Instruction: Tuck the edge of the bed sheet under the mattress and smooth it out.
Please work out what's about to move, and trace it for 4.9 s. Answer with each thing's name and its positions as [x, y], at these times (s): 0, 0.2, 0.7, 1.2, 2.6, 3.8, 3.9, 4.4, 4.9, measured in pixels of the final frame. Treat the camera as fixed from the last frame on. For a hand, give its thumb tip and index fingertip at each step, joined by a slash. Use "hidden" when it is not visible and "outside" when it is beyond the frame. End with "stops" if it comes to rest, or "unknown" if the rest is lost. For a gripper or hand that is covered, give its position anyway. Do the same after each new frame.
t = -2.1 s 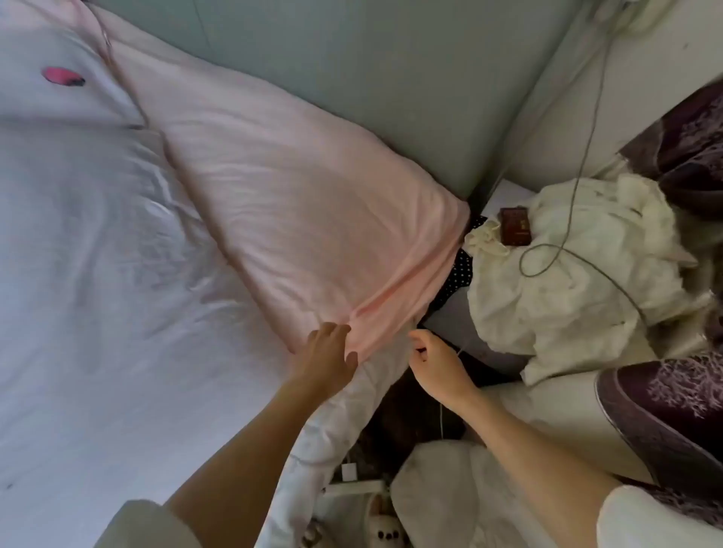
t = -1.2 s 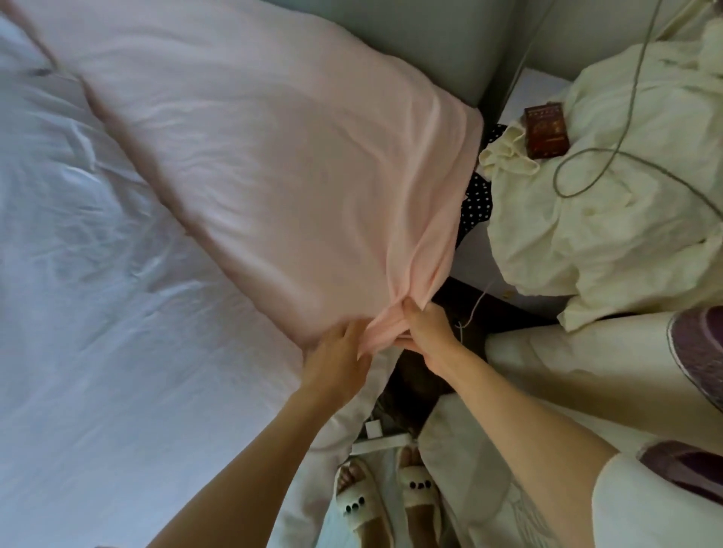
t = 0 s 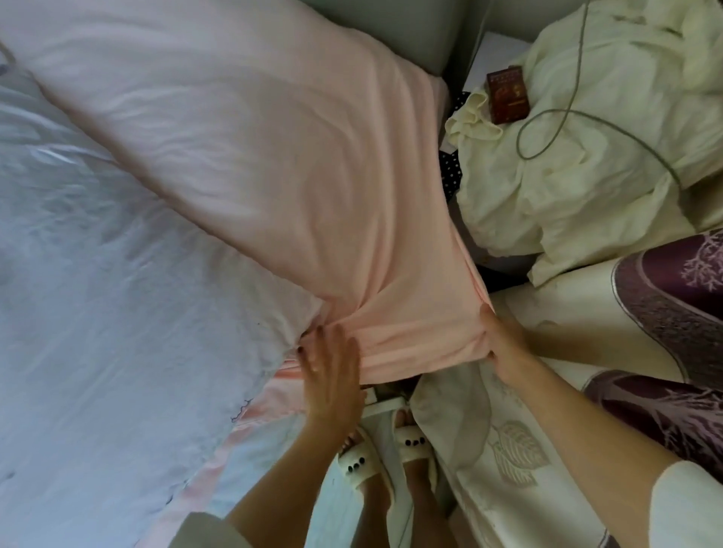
pink bed sheet: [311, 186] [310, 191] [328, 230] [346, 248] [289, 139] [284, 127] [282, 123] [282, 129] [270, 138]
left hand: [360, 406]/[343, 367] [336, 405]/[337, 386] [449, 391]/[443, 358] [396, 437]/[390, 435] [366, 143]/[348, 106] [362, 143]/[347, 111] [362, 143]/[345, 110] [362, 145]/[346, 113] [362, 173]/[352, 143]
right hand: [480, 301]/[475, 314] [456, 312]/[439, 318] [474, 321]/[475, 324] [516, 352]/[527, 342] [401, 102]/[416, 84] [445, 83]/[447, 82] [430, 93]/[435, 87] [390, 89]/[418, 78] [387, 150]/[399, 128]

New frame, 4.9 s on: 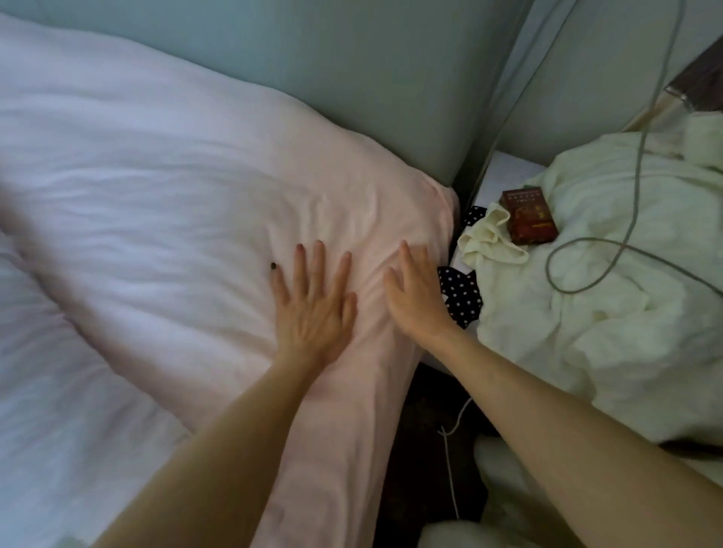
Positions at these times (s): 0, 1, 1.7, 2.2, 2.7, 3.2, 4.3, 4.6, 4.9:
pink bed sheet: [237, 237] outside stops
white cartoon-print pillow with bow: [62, 418] [62, 418] [62, 418] [28, 386] outside [89, 216] [236, 189] [234, 183] [230, 198]
left hand: [353, 291]/[343, 252] outside outside outside unknown
right hand: [388, 266]/[403, 239] outside outside outside/[11, 447] unknown

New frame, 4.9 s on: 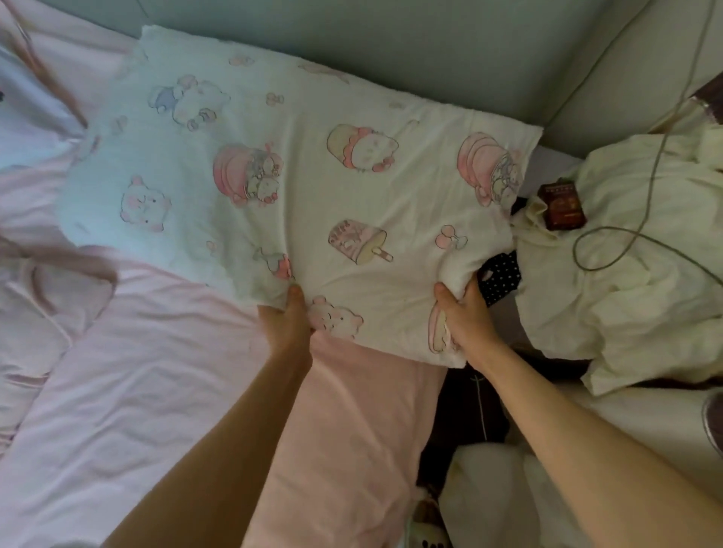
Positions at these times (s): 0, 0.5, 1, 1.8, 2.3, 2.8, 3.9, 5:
pink bed sheet: [209, 379] [209, 379] [209, 379] outside outside outside outside outside
white cartoon-print pillow with bow: [311, 192] [318, 188] [413, 239] [413, 239] [413, 239] [413, 239] hidden hidden
left hand: [295, 286]/[282, 285] [307, 341]/[274, 323] outside/[353, 531] outside outside outside outside outside
right hand: [434, 285]/[451, 258] [425, 347]/[464, 314] [331, 442]/[319, 406] outside outside outside outside outside

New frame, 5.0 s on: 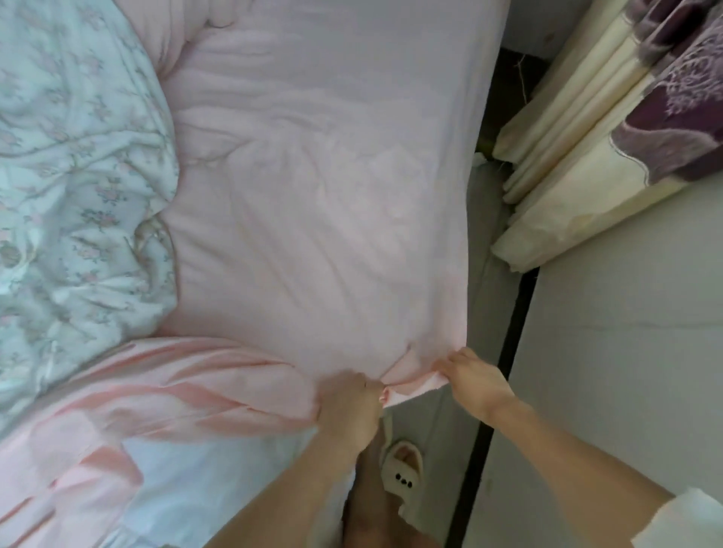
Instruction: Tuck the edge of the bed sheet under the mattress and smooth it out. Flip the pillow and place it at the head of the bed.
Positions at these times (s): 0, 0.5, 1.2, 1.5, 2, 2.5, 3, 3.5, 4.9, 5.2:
pink bed sheet: [311, 237] [330, 284] [285, 292] [268, 322] [266, 360] [262, 424] [242, 385] stops
left hand: [369, 397]/[375, 390] [442, 480]/[440, 441] [166, 460]/[168, 433] [151, 539]/[160, 509] outside outside outside outside outside outside
right hand: [459, 377]/[433, 363] [520, 464]/[509, 434] [254, 512]/[258, 454] [266, 519]/[264, 504] outside outside outside outside outside outside

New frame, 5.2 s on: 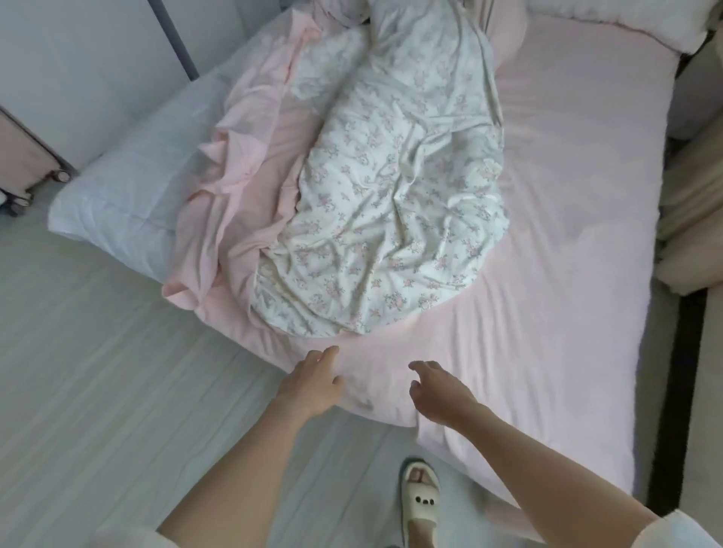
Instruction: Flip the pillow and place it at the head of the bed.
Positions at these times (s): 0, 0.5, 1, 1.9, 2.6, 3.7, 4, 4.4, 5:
pink bed sheet: [525, 260] [525, 260] [240, 167] [194, 151] [111, 151] [144, 182] [151, 184] stops
left hand: [340, 372]/[335, 343] [240, 279]/[236, 265] [202, 190]/[189, 166] [79, 95]/[90, 110] outside outside outside [17, 191]/[30, 191] [73, 217]/[89, 195]
right hand: [417, 378]/[409, 359] [311, 272]/[308, 264] [234, 208]/[239, 200] [137, 137]/[157, 131] outside/[16, 146] outside outside/[9, 239] [42, 215]/[62, 208] [106, 266]/[128, 266]

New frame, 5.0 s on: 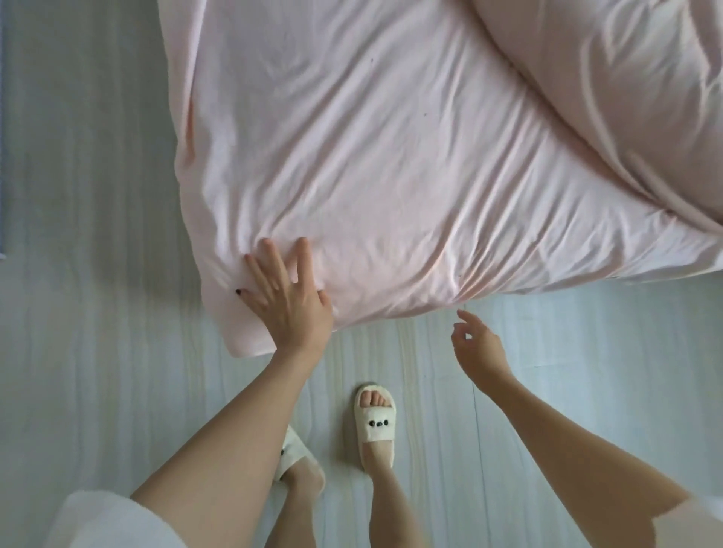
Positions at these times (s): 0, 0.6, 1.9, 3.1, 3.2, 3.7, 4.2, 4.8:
pink bed sheet: [384, 169] [417, 170] [431, 171] [508, 160] [508, 160] [644, 224] outside outside
floral quilt with pink underside: [627, 90] [627, 90] [627, 90] [627, 90] outside outside outside outside
left hand: [314, 300]/[303, 248] [419, 282]/[410, 234] [524, 286]/[547, 232] [704, 224]/outside [710, 193]/outside outside outside outside
right hand: [460, 324]/[461, 303] [521, 292]/[524, 304] [645, 268]/[646, 271] [713, 286]/[693, 280] [718, 283]/[696, 276] outside outside outside

